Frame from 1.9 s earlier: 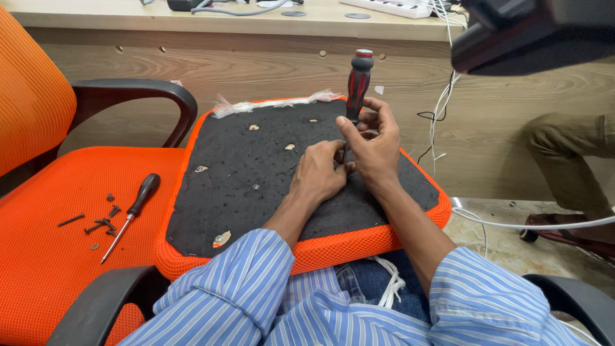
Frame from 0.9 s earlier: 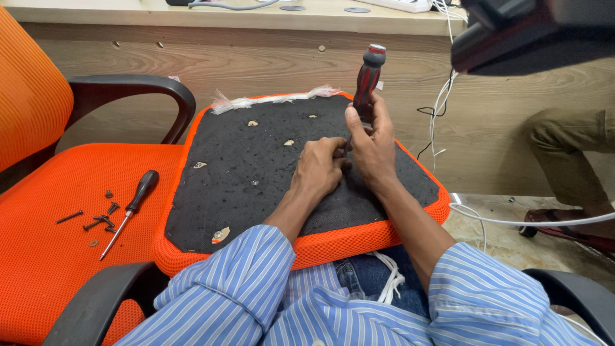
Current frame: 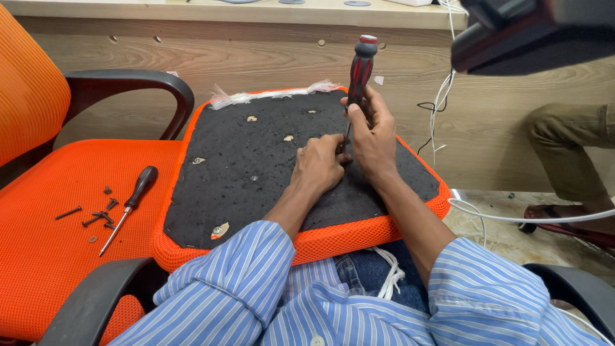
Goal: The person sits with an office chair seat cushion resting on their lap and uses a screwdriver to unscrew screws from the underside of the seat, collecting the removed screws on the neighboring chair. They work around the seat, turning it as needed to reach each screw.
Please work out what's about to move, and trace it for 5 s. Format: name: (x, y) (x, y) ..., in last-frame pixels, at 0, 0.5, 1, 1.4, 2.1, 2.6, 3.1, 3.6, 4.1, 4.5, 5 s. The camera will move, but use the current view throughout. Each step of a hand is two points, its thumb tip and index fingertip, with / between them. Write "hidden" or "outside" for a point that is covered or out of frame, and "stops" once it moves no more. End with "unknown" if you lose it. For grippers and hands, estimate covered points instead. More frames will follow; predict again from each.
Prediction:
right hand: (353, 105)/(357, 81) (351, 105)/(358, 86) (339, 109)/(361, 89) (362, 107)/(369, 82) (360, 106)/(369, 84) (354, 103)/(366, 88) (344, 107)/(366, 85) (356, 105)/(363, 84) (339, 109)/(360, 87) (356, 100)/(359, 80) (338, 109)/(362, 88)

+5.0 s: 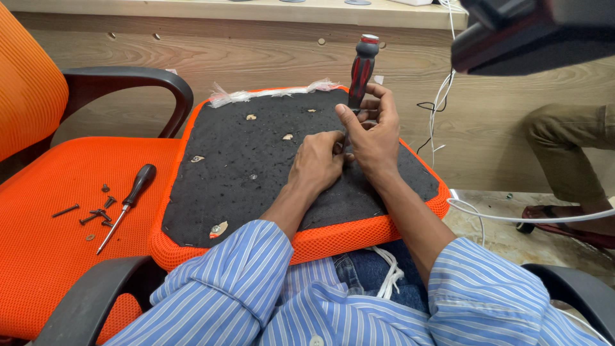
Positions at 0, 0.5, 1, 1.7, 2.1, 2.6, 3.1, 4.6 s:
right hand: (339, 109)/(362, 88) (360, 103)/(360, 83) (339, 108)/(362, 87) (341, 110)/(361, 88) (360, 104)/(362, 84) (344, 108)/(359, 92) (353, 106)/(361, 84) (356, 107)/(357, 81)

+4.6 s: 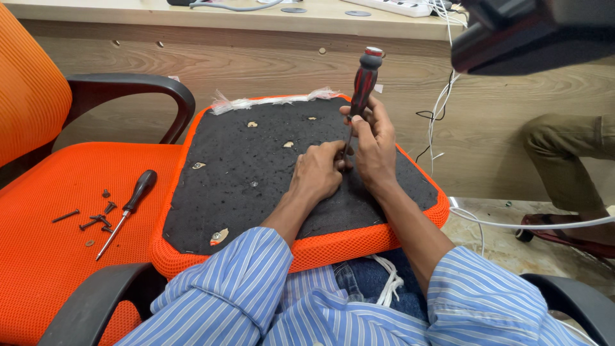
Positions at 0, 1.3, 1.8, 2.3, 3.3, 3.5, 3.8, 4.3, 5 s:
red and black screwdriver: (359, 99) (350, 100) (362, 103) (358, 100) (366, 99) (368, 99) (376, 99) (381, 103) (230, 142)
left hand: (339, 163)/(348, 153) (347, 162)/(341, 158) (346, 165)/(347, 154) (345, 165)/(347, 152) (340, 166)/(348, 158) (338, 165)/(348, 160) (343, 156)/(347, 149) (337, 153)/(341, 152) (197, 149)/(198, 141)
right hand: (356, 116)/(358, 91) (343, 116)/(351, 92) (337, 121)/(358, 105) (347, 121)/(365, 96) (345, 117)/(362, 99) (349, 112)/(362, 102) (358, 103)/(370, 94) (363, 101)/(377, 94) (212, 150)/(215, 140)

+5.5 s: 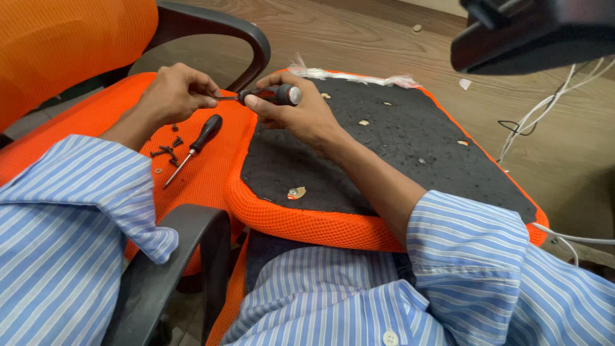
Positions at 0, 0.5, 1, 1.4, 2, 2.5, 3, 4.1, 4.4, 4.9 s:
red and black screwdriver: (259, 96) (231, 102) (229, 111) (232, 111) (263, 92) (378, 55) (465, 103) (452, 122) stops
short black screw: hidden (204, 111) hidden hidden hidden hidden (424, 83) (401, 120) stops
left hand: (213, 104)/(214, 96) (173, 116)/(189, 108) (187, 138)/(189, 120) (190, 136)/(191, 132) (230, 99)/(237, 96) (309, 48)/(306, 68) (399, 129)/(392, 128) (393, 140)/(381, 144) (394, 139)/(384, 139) (401, 126)/(385, 126)
right hand: (250, 100)/(258, 92) (219, 96)/(228, 96) (214, 116)/(226, 113) (216, 114)/(229, 110) (256, 90)/(268, 90) (393, 56)/(388, 59) (471, 95)/(475, 111) (470, 104)/(459, 125) stops

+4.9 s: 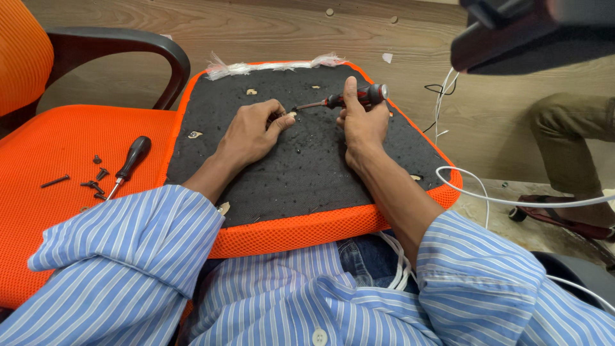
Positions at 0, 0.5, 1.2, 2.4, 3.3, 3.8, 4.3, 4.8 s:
red and black screwdriver: (342, 99) (339, 97) (396, 82) (424, 107) (409, 98) (424, 101) (434, 97) (461, 85)
orange seat cushion with black underside: (298, 152) (298, 152) (298, 149) (296, 149) (280, 142) (281, 147) stops
short black screw: (294, 109) (294, 108) (332, 104) (357, 121) (343, 105) (353, 125) (369, 135) (382, 144)
left hand: (292, 117)/(280, 120) (298, 135)/(288, 127) (285, 119)/(280, 122) (254, 121)/(254, 120) (251, 122)/(247, 115) (349, 144)/(347, 133) (370, 161)/(373, 147) (374, 171)/(374, 154)
right hand: (350, 78)/(351, 99) (343, 77)/(347, 96) (427, 51)/(413, 73) (445, 85)/(435, 101) (440, 76)/(424, 100) (457, 75)/(435, 87) (420, 94)/(443, 85) (460, 72)/(489, 49)

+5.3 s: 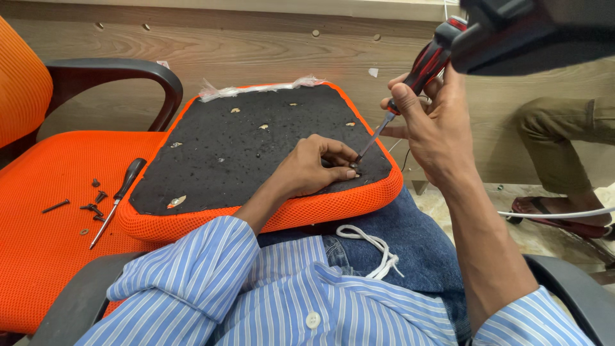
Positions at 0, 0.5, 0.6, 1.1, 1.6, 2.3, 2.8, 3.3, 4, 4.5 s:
red and black screwdriver: (411, 85) (384, 97) (385, 94) (400, 89) (400, 90) (396, 88) (394, 87) (380, 91) (383, 86) (371, 91)
short black screw: (357, 159) (361, 171) (360, 168) (357, 163) (355, 162) (354, 162) (353, 164) (349, 165) (353, 163) (354, 169)
left hand: (353, 177)/(356, 160) (349, 174)/(357, 164) (349, 174)/(358, 162) (355, 177)/(355, 164) (355, 179)/(355, 164) (355, 176)/(354, 167) (351, 174)/(358, 166) stops
right hand: (393, 84)/(426, 50) (364, 108)/(401, 49) (366, 104)/(396, 47) (381, 96)/(424, 43) (382, 95)/(430, 45) (384, 93)/(412, 46) (385, 100)/(402, 45) (369, 102)/(387, 64) (372, 101)/(388, 56) (357, 107)/(383, 54)

